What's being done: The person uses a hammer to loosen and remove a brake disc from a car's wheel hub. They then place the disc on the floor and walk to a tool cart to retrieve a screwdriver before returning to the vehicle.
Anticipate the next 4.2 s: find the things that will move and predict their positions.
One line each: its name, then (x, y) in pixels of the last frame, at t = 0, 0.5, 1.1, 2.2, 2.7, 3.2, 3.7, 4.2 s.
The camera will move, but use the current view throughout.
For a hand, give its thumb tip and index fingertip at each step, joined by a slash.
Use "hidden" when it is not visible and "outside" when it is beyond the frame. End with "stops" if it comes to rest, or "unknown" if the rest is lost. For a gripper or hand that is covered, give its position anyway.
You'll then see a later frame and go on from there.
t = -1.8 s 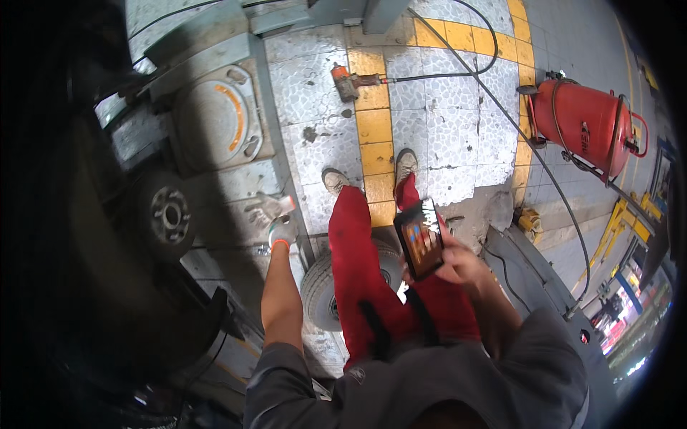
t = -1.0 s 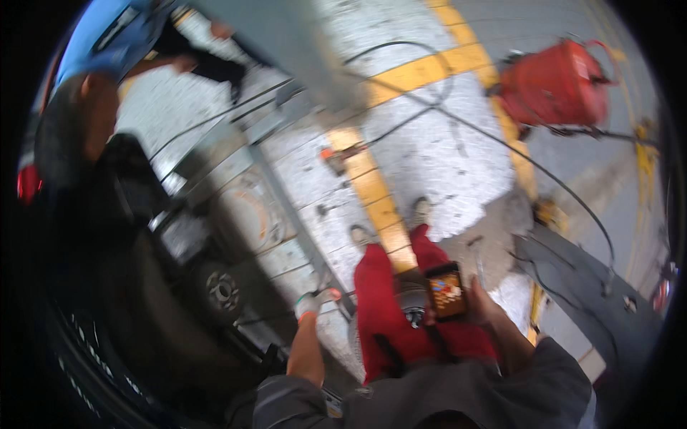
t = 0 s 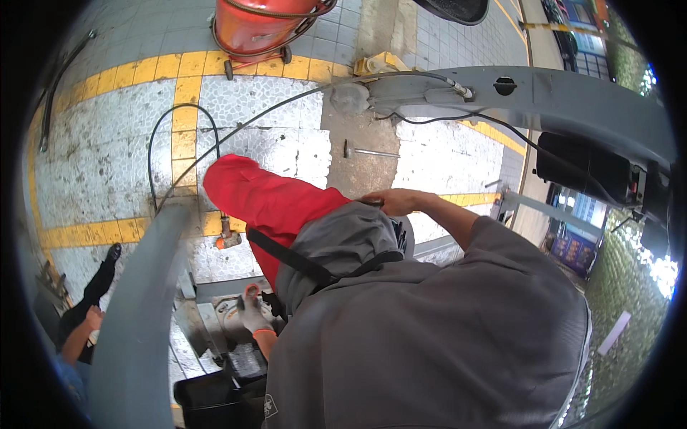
left hand: (247, 295)/(246, 291) (136, 228)/(134, 227) (198, 238)/(172, 220) (317, 211)/(299, 209) (326, 221)/(320, 216) (303, 120)/(292, 118) (198, 94)/(193, 91) (62, 164)/(66, 165)
right hand: (372, 218)/(364, 198) (255, 139)/(249, 133) (211, 204)/(199, 192) (302, 170)/(306, 177) (286, 191)/(287, 213) (236, 126)/(235, 149) (124, 102)/(127, 128) (86, 54)/(89, 83)

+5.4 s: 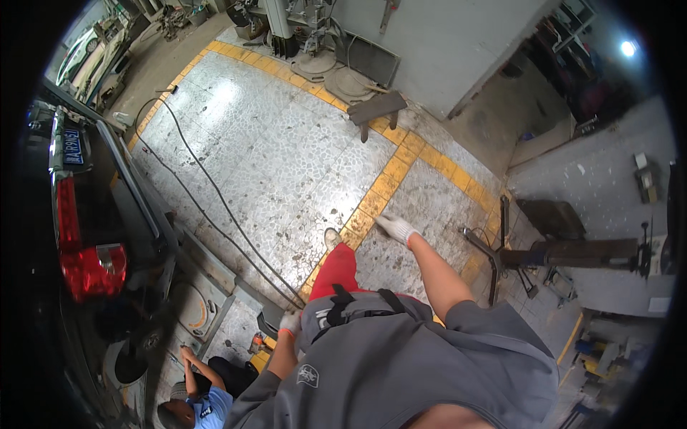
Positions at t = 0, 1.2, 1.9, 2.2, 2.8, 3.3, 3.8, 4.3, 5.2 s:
wooden-handled hammer: (165, 91) (165, 91) (165, 91) (165, 91) (166, 92) (165, 88) (175, 54) (168, 71) (211, 177)
left hand: (300, 311)/(299, 311) (184, 149)/(188, 155) (150, 82)/(152, 88) (158, 82)/(160, 87) (170, 92)/(169, 97) (168, 88)/(168, 93) (164, 61)/(166, 66) (171, 50)/(177, 52) (321, 94)/(322, 95)
right hand: (379, 219)/(380, 223) (199, 58)/(203, 62) (195, 34)/(195, 37) (195, 34)/(195, 37) (176, 42)/(177, 45) (170, 54)/(169, 59) (165, 65)/(176, 58) (168, 78)/(170, 85) (205, 162)/(202, 163)

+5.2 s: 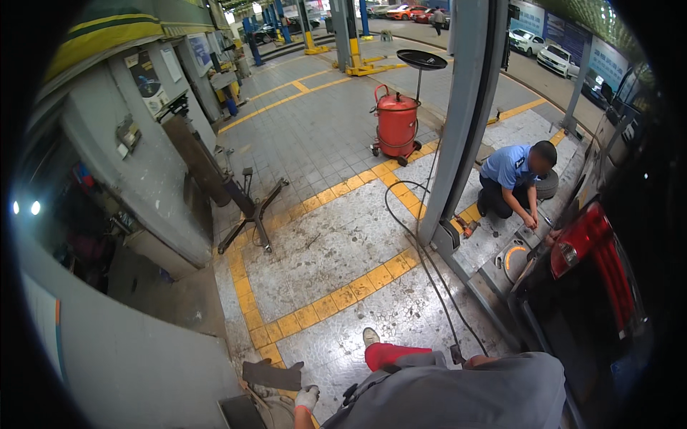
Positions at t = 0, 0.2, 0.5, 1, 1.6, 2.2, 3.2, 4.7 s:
wooden-handled hammer: (462, 360) (439, 331) (401, 269) (390, 247) (411, 201) (430, 172) (466, 180) (503, 179)
left hand: (318, 387)/(317, 390) (300, 348)/(301, 351) (286, 290)/(288, 294) (300, 188)/(300, 191) (352, 146)/(351, 149) (417, 121)/(415, 124) (462, 131)/(459, 134) (519, 143)/(516, 147)
right hand: (463, 374)/(468, 376) (436, 343)/(443, 347) (397, 281)/(402, 288) (381, 254)/(384, 257) (402, 199)/(402, 208) (419, 171)/(417, 170) (462, 176)/(456, 180) (505, 185)/(503, 177)

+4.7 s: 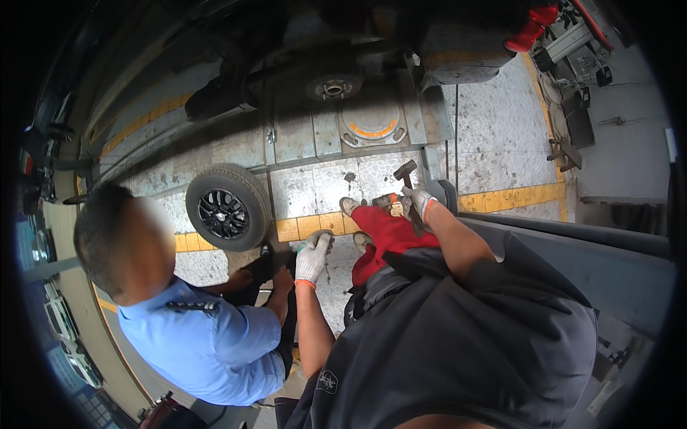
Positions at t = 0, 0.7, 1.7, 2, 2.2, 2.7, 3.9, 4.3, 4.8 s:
wooden-handled hammer: (411, 193) (396, 162) (387, 156) (382, 150) (364, 146) (342, 132) (332, 114) (327, 117) (331, 157)
left hand: (325, 235)/(329, 235) (306, 120)/(302, 118) (346, 65)/(345, 53) (353, 62)/(350, 56) (356, 61)/(349, 54) (362, 65)/(357, 55) stops
right hand: (403, 186)/(410, 196) (397, 151)/(390, 158) (369, 154)/(362, 156) (353, 144)/(350, 145) (347, 138)/(340, 139) (326, 119)/(322, 118) (320, 112)/(315, 107) (314, 111)/(306, 108) (327, 152)/(325, 162)

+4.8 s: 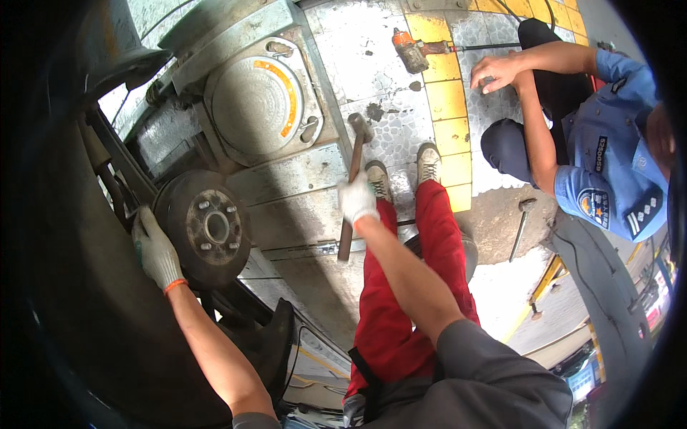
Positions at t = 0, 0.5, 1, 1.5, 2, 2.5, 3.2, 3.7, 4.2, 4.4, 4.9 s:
wooden-handled hammer: (353, 180) (382, 88) (360, 89) stops
left hand: (144, 207)/(141, 209) (142, 210)/(143, 210) (225, 301)/(234, 286) (221, 289)/(222, 263) (219, 293)/(216, 261) (221, 291)/(218, 256) (225, 292)/(225, 257) (223, 291)/(220, 254) (231, 278)/(227, 239) (223, 285)/(222, 243) (215, 280)/(216, 245)
right hand: (343, 179)/(360, 174) (376, 124)/(382, 115) (305, 156)/(316, 150) (172, 170)/(181, 160) (177, 170)/(182, 159) (193, 179)/(183, 170) (195, 177)/(189, 169) (195, 177)/(185, 169) (185, 193)/(183, 182) (188, 190)/(178, 178) (193, 192)/(180, 178)

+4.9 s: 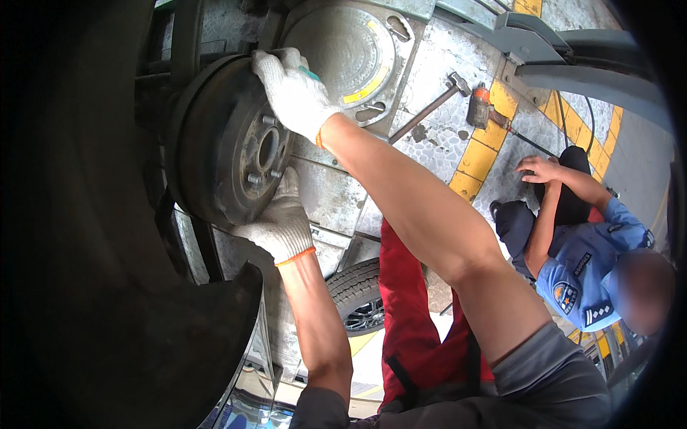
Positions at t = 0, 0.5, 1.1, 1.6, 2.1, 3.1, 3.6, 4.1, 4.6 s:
round metal brake drum: (238, 143) (242, 144) (247, 144) (269, 146) (355, 183) (381, 219) (414, 216) (427, 207) (415, 216)
left hand: (215, 207)/(234, 163) (219, 211)/(236, 165) (225, 209)/(240, 167) (240, 217)/(258, 169) (297, 238)/(312, 205) (331, 235)/(329, 213) (371, 200)/(369, 187) (388, 191)/(393, 181) (373, 214)/(374, 201)
right hand: (258, 86)/(254, 61) (261, 85)/(255, 61) (265, 74)/(264, 61) (292, 67)/(293, 58) (402, 124)/(388, 110) (429, 174)/(410, 170) (462, 192)/(443, 187) (474, 190)/(456, 187) (457, 191)/(445, 189)

